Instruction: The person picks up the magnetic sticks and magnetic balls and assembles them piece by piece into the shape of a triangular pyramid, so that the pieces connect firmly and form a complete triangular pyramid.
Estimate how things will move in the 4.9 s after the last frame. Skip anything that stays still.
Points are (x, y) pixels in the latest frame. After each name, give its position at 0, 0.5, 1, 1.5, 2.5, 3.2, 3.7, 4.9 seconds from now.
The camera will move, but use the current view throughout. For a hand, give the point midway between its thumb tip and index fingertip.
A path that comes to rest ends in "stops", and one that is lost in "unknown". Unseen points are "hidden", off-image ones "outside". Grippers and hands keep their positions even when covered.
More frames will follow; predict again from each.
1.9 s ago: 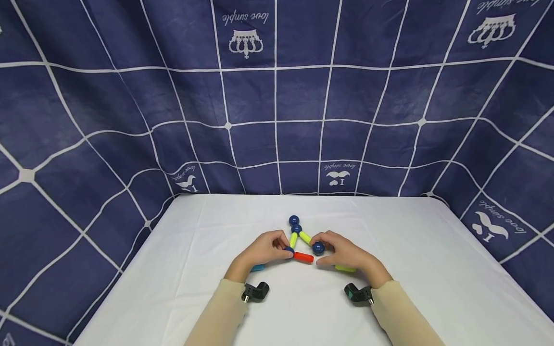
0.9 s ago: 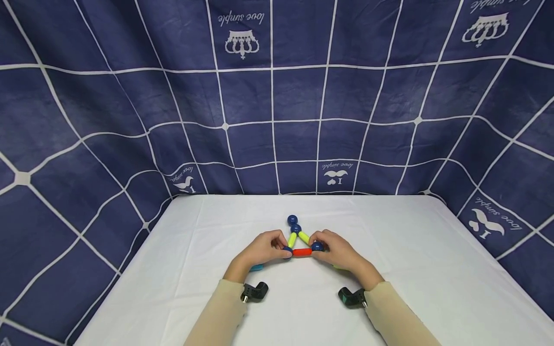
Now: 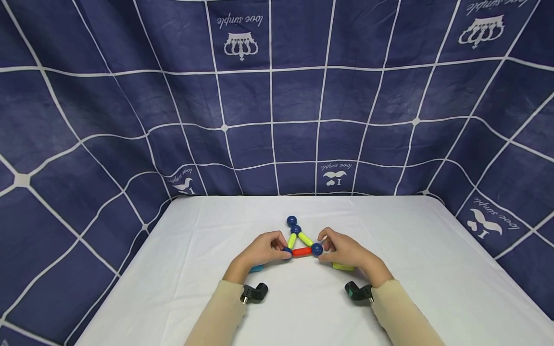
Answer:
dark blue magnetic ball: (287, 253) (287, 252) (288, 250) (289, 248) (289, 248) (290, 248) (289, 248) (295, 233)
dark blue magnetic ball: (295, 230) (299, 231) (311, 235) (317, 241) stops
dark blue magnetic ball: (317, 249) (319, 253) (318, 262) (314, 270) (314, 270) (314, 270) (313, 270) (297, 259)
yellow-green magnetic stick: (292, 241) (293, 241) (299, 243) (303, 246) (303, 246) (303, 246) (303, 246) (308, 239)
yellow-green magnetic stick: (305, 239) (308, 241) (314, 248) (315, 255) (315, 254) (315, 254) (315, 254) (310, 252)
yellow-green magnetic stick: (343, 266) (343, 264) (335, 237) (322, 230) (318, 230) (317, 231) (318, 231) (323, 234)
left hand: (286, 255) (286, 255) (288, 252) (288, 250) (288, 250) (288, 250) (286, 246) (250, 262)
right hand: (317, 254) (337, 269) (331, 238) (320, 229) (315, 236) (315, 239) (316, 241) (319, 244)

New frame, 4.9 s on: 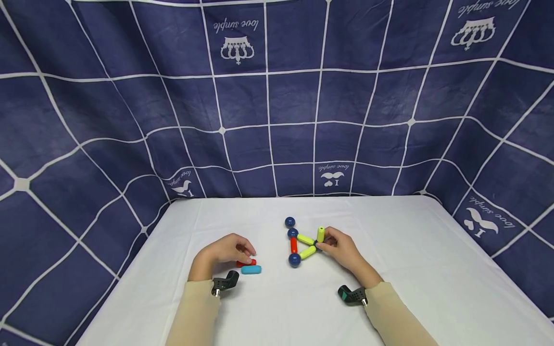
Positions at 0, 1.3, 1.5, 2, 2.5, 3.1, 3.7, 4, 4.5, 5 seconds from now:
dark blue magnetic ball: (317, 244) (314, 251) (314, 253) stops
yellow-green magnetic stick: (320, 235) (318, 241) (317, 243) stops
red magnetic stick: (247, 262) (267, 245) (272, 245) (285, 249) stops
light blue magnetic stick: (251, 270) (251, 270) (251, 270) (251, 270) (251, 270) (251, 270) (251, 270) (259, 259) (275, 239) (287, 225)
left hand: (248, 263) (263, 243) (269, 244) (281, 250) (280, 253) (258, 269) (254, 272) (262, 261) (276, 239) (285, 223)
right hand: (317, 245) (312, 252) (312, 254) stops

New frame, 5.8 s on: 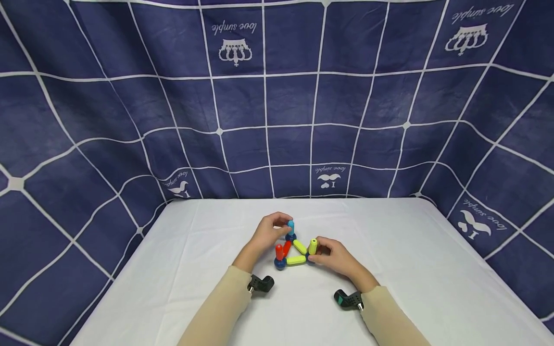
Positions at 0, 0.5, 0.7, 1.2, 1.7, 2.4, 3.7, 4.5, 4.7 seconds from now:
left hand: (288, 226) (277, 230) (275, 236) (274, 253) stops
right hand: (307, 258) (307, 259) (306, 260) (306, 256) (306, 254) (302, 254) (287, 223) (289, 232) (289, 233)

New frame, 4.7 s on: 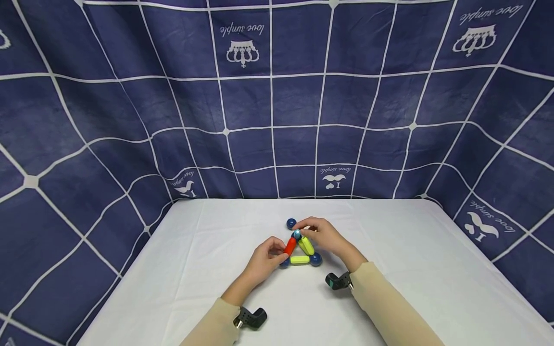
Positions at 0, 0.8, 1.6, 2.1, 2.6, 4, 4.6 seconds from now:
left hand: (283, 254) (284, 254) (283, 251) (283, 224) (290, 222) (287, 224) (296, 229)
right hand: (295, 233) (295, 232) (311, 257) stops

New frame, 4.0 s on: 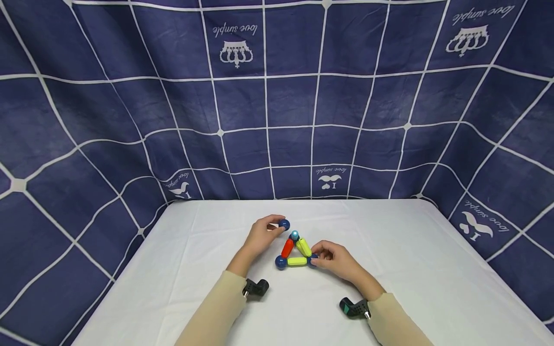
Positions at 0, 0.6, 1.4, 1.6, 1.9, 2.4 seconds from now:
dark blue magnetic ball: (284, 225) (293, 229) (295, 235) stops
left hand: (282, 225) (290, 230) (292, 236) stops

